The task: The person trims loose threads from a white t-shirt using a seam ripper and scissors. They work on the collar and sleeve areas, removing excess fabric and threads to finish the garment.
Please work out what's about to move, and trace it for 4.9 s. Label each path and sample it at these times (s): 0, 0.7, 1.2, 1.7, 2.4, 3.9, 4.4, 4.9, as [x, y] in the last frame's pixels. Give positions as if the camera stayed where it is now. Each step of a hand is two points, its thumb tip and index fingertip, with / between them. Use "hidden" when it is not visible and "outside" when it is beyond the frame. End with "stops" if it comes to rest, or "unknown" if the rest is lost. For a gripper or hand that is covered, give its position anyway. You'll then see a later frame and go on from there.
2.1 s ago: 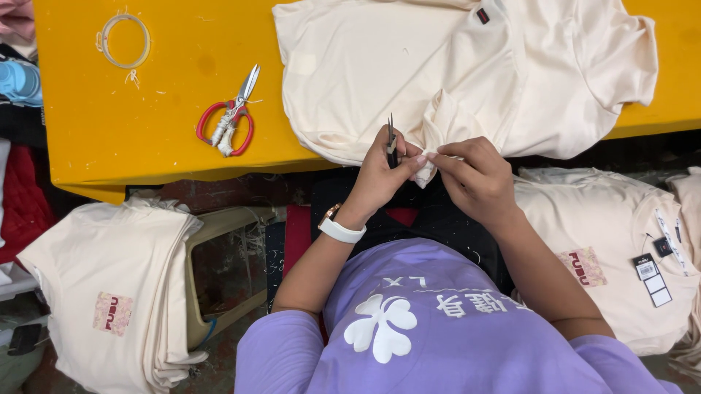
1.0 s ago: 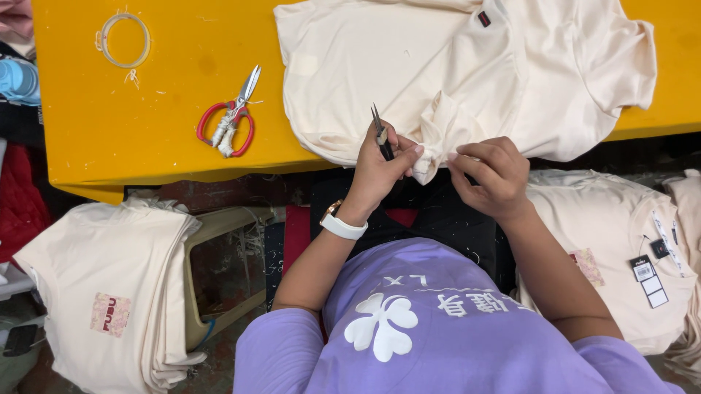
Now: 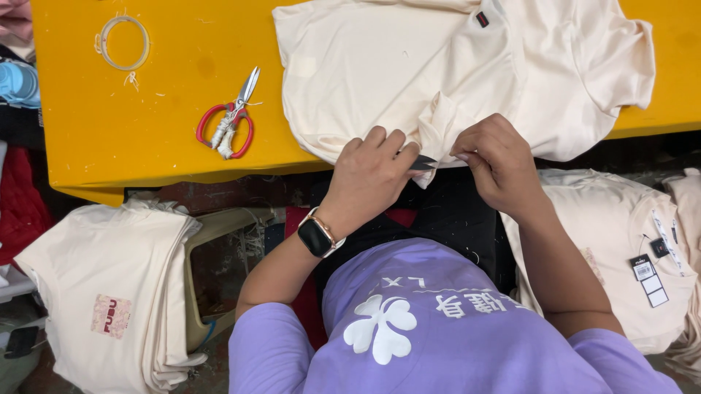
cream t-shirt: [473, 78] [473, 78] [491, 62] [488, 63] [490, 62] stops
black thread snips: [417, 162] [405, 144] [402, 160] [378, 167] [425, 131] [411, 134] [431, 131] [416, 120]
left hand: [417, 172]/[414, 148] [439, 151]/[423, 140] [437, 149]/[438, 116] [416, 141]/[422, 133] [445, 129]/[460, 118] [453, 140]/[447, 127] [441, 146]/[427, 119] [452, 139]/[439, 120]
right hand: [455, 147]/[453, 153] [450, 180]/[411, 181] [507, 120]/[522, 71] [476, 125]/[526, 120] [454, 138]/[474, 99] [455, 146]/[472, 105] [456, 146]/[475, 102] [455, 147]/[478, 104]

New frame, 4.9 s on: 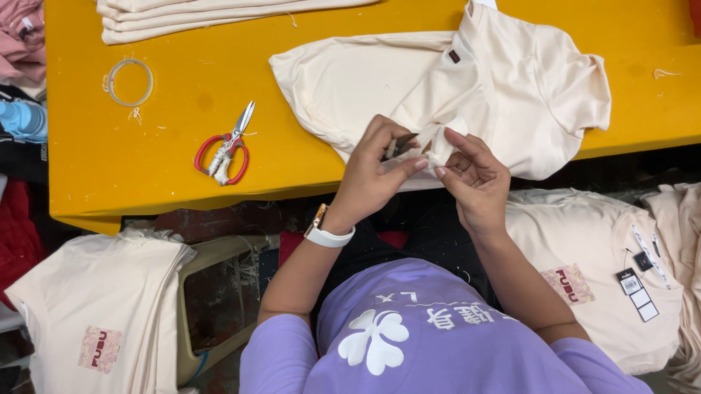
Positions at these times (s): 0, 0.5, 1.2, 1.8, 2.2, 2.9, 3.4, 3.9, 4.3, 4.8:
black thread snips: [395, 146] [388, 155] [412, 156] [425, 161] [411, 149] [410, 153] [425, 162] [423, 160] [404, 159] [404, 156]
left hand: [428, 162]/[416, 145] [416, 159]/[414, 156] [422, 169]/[411, 147] [432, 171]/[425, 145] [436, 169]/[431, 141] [430, 160]/[433, 150] [428, 170]/[426, 145] [427, 165]/[423, 148] [426, 164]/[426, 156] [431, 162]/[424, 155]
right hand: [434, 170]/[452, 131] [436, 171]/[455, 130] [441, 174]/[456, 132] [437, 176]/[454, 132] [438, 174]/[455, 132] [441, 177]/[458, 135] [439, 176]/[455, 134] [441, 175]/[457, 132] [440, 172]/[463, 132] [439, 172]/[470, 133]

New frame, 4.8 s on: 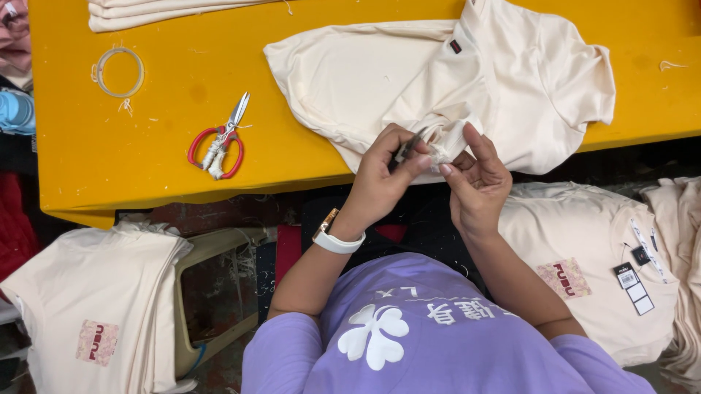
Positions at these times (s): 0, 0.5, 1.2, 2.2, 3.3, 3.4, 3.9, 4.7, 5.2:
black thread snips: [404, 151] [393, 148] [420, 167] [429, 163] [410, 159] [416, 162] [415, 159] [408, 153] [404, 158]
left hand: [431, 157]/[425, 149] [416, 151]/[415, 148] [434, 176]/[420, 159] [441, 172]/[428, 155] [427, 167]/[418, 147] [431, 171]/[422, 151] [427, 167]/[424, 153] [421, 158]/[428, 146] [415, 170]/[416, 156]
right hand: [440, 167]/[472, 127] [439, 171]/[470, 125] [441, 171]/[477, 126] [442, 173]/[475, 128] [445, 172]/[472, 130] [446, 172]/[472, 130] [444, 173]/[471, 129] [437, 177]/[459, 132] [429, 180]/[449, 135]

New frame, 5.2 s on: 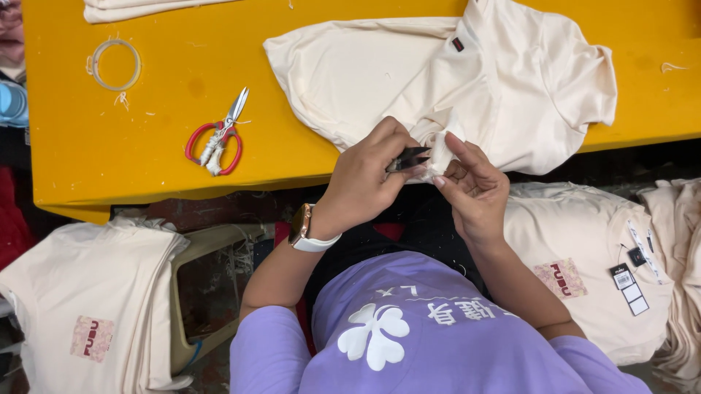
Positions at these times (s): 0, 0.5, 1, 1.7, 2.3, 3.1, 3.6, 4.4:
black thread snips: [406, 159] [412, 159] [422, 160] [403, 156] [411, 157] [399, 161] [406, 152] [400, 149]
left hand: [417, 171]/[419, 157] [429, 172]/[424, 158] [429, 174]/[428, 158] [432, 171]/[417, 150] [432, 159]/[420, 156] [431, 161]/[428, 154] [438, 158]/[431, 150] [431, 155]/[427, 149]
right hand: [431, 180]/[452, 135] [434, 180]/[454, 136] [437, 177]/[457, 136] [450, 170]/[476, 128] [459, 157]/[472, 164] [445, 166]/[477, 135] stops

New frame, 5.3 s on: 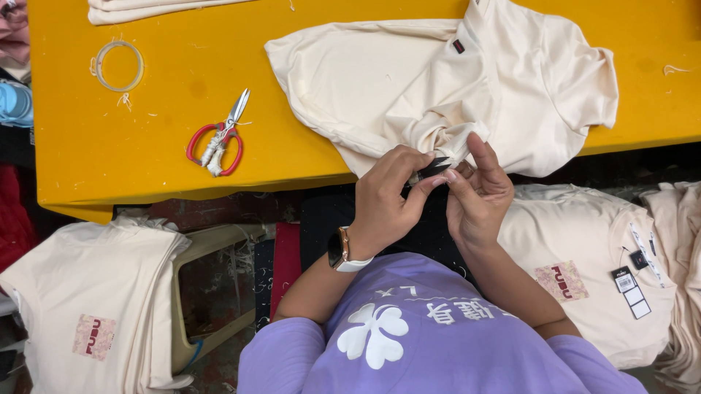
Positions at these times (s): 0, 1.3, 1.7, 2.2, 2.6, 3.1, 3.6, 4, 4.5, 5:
black thread snips: [430, 169] [399, 155] [413, 162] [402, 165] [420, 209] [427, 209] [430, 208] [431, 203] [398, 161] [390, 160]
left hand: [444, 176]/[434, 161] [424, 157]/[427, 152] [432, 167]/[422, 157] [427, 163]/[408, 156] [435, 195]/[424, 202] [439, 188]/[431, 199] [439, 187]/[436, 196] [442, 182]/[440, 189] [402, 162]/[417, 163] [403, 145]/[419, 146]
right hand: [447, 174]/[478, 138] [445, 173]/[474, 131] [449, 171]/[463, 156] [447, 176]/[459, 147] [446, 174]/[463, 146] [444, 181]/[470, 148] [444, 179]/[470, 148] [441, 179]/[465, 146] stops

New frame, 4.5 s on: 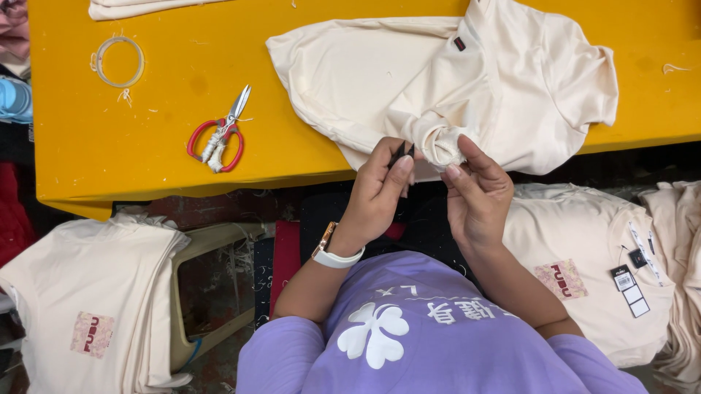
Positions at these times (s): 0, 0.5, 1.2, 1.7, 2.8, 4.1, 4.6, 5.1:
black thread snips: [400, 156] [392, 156] [408, 160] [385, 163] [390, 165] [416, 164] [384, 164] [393, 163]
left hand: [404, 158]/[418, 159] [405, 140]/[421, 141] [428, 163]/[421, 159] [417, 157]/[412, 153] [420, 166]/[417, 163] [417, 167]/[417, 159] [417, 159]/[413, 158] [407, 166]/[398, 148]
right hand: [447, 169]/[463, 140] [443, 172]/[462, 142] [437, 173]/[461, 142] [436, 170]/[459, 138] [427, 177]/[448, 140] [431, 176]/[453, 137] [432, 176]/[457, 140] [439, 172]/[464, 135]

